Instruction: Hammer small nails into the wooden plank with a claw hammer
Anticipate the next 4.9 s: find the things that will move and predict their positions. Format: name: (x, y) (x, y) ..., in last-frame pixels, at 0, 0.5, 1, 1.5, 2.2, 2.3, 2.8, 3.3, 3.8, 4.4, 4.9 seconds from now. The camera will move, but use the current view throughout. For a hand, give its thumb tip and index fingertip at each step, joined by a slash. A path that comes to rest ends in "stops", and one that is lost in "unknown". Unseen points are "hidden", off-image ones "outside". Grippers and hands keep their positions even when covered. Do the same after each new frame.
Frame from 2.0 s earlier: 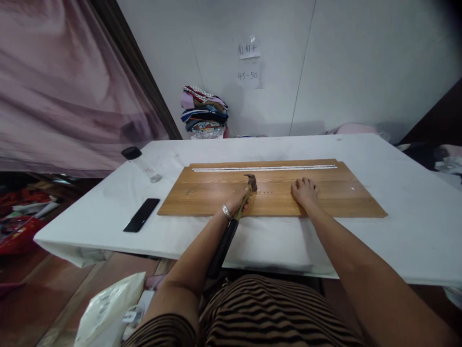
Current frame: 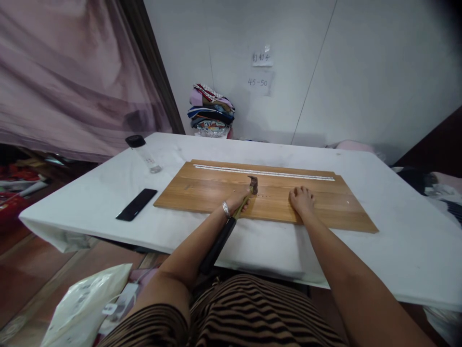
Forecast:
claw hammer with black grip: (234, 217) (233, 216) (232, 210) (255, 196) (282, 225) (281, 225) (272, 227) stops
left hand: (252, 186)/(252, 197) (249, 187)/(252, 196) (247, 181)/(250, 189) (252, 162)/(254, 169) (247, 183)/(249, 192) (231, 183)/(232, 186) (222, 186)/(217, 183) stops
right hand: (293, 192)/(294, 193) (293, 192)/(293, 193) (292, 193)/(292, 193) (284, 191)/(280, 191) (264, 195)/(268, 199) (261, 198)/(267, 202) (254, 199)/(262, 204) (252, 201)/(261, 206) stops

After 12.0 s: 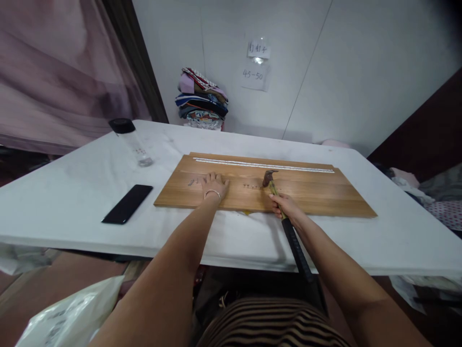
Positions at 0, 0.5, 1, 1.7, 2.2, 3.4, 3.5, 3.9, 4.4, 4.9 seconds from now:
claw hammer with black grip: (284, 218) (284, 218) (284, 219) (285, 218) (286, 217) (287, 213) (284, 211) (249, 209) (238, 215) (245, 214)

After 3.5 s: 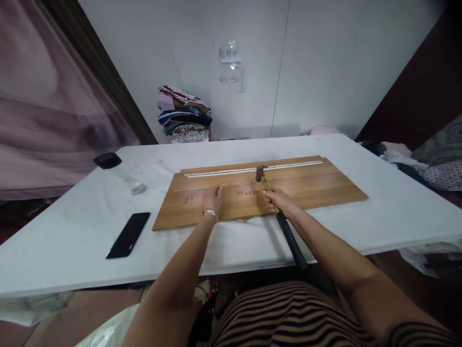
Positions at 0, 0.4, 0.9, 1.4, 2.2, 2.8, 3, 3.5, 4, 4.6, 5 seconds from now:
claw hammer with black grip: (279, 212) (246, 216) (237, 224) (243, 222) stops
right hand: (258, 192)/(266, 193) (242, 196)/(244, 196) (296, 175)/(296, 171) (298, 178)/(298, 179) (298, 179)/(298, 178) (299, 178)/(298, 178) (299, 178)/(298, 178) (298, 178)/(298, 179) stops

